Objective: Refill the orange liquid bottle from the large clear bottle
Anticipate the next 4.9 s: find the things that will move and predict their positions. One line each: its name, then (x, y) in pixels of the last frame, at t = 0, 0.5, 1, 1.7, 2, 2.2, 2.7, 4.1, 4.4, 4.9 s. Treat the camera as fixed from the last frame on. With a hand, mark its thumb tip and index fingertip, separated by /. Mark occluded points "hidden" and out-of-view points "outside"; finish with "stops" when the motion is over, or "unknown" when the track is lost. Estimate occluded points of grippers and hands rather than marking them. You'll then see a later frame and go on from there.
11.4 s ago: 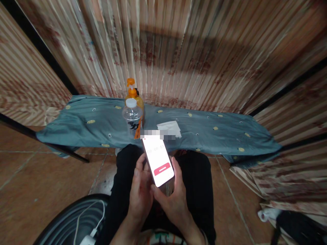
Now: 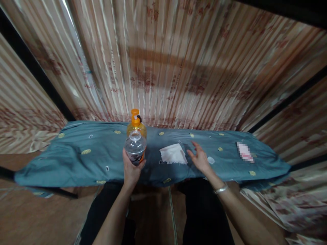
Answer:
orange liquid bottle: (136, 129) (136, 129) (145, 130) (169, 147) (168, 149) (167, 148) (167, 151) stops
orange pump dispenser with tube: (135, 118) (137, 118) (149, 113) (177, 121) (173, 132) (170, 133) (176, 132) (173, 135) stops
right hand: (187, 149)/(189, 142) (134, 125)/(134, 118) (142, 121)/(144, 117) (173, 130)/(173, 127) (170, 140)/(169, 134) (168, 141)/(168, 134) (166, 135)/(168, 134) (164, 146)/(169, 134) (167, 143)/(167, 136) (165, 143)/(166, 134)

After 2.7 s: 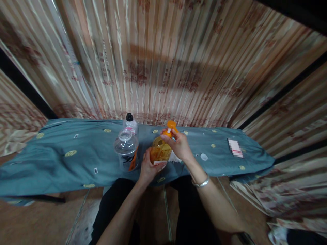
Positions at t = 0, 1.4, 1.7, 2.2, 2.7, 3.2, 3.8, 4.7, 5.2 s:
orange pump dispenser with tube: (169, 130) (166, 134) (166, 133) (167, 132) (166, 133) (167, 132) (166, 133) (190, 108) (216, 81)
right hand: (159, 135)/(161, 133) (157, 145)/(162, 133) (160, 143)/(160, 135) (157, 143)/(159, 133) stops

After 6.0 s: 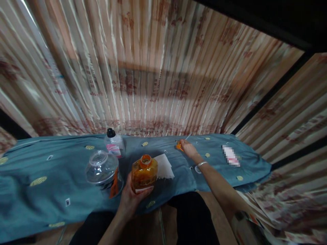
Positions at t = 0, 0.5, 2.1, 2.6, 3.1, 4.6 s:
large clear plastic bottle: (104, 174) (104, 174) (108, 171) (108, 171) (116, 174) (123, 173)
orange liquid bottle: (145, 173) (144, 173) (161, 152) (164, 153) (164, 153) (160, 156)
left hand: (151, 185)/(139, 170) (152, 187)/(139, 171) (114, 179)/(108, 175) (114, 178)/(109, 175) (119, 179)/(114, 177) (113, 180)/(127, 180)
right hand: (182, 146)/(179, 144) (178, 155)/(177, 145) (155, 165)/(165, 153) (158, 166)/(166, 158) (158, 167)/(166, 156) (104, 184)/(128, 149)

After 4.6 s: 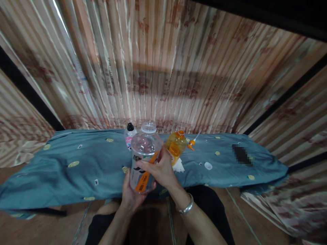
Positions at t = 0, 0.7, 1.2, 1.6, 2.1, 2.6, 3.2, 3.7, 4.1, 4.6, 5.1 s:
large clear plastic bottle: (144, 159) (146, 155) (146, 156) (144, 160) (142, 161) (142, 161) (141, 162) (140, 161) (140, 158) (140, 152) (138, 153)
left hand: (132, 166)/(143, 167) (134, 163)/(145, 161) (133, 164)/(141, 161) (132, 168)/(138, 166) (130, 169)/(135, 167) (131, 167)/(133, 169) (129, 171)/(128, 166) (132, 176)/(126, 164) (134, 173)/(126, 158) (130, 162)/(127, 154) (129, 164)/(125, 155)
right hand: (133, 163)/(147, 139) (180, 142)/(203, 124) (167, 155)/(175, 143) (166, 153)/(173, 143) (167, 153)/(173, 141) (168, 152)/(174, 140) (166, 155)/(173, 144) (167, 155)/(174, 144) (165, 153)/(172, 143) (163, 153)/(169, 143) (163, 154)/(169, 144)

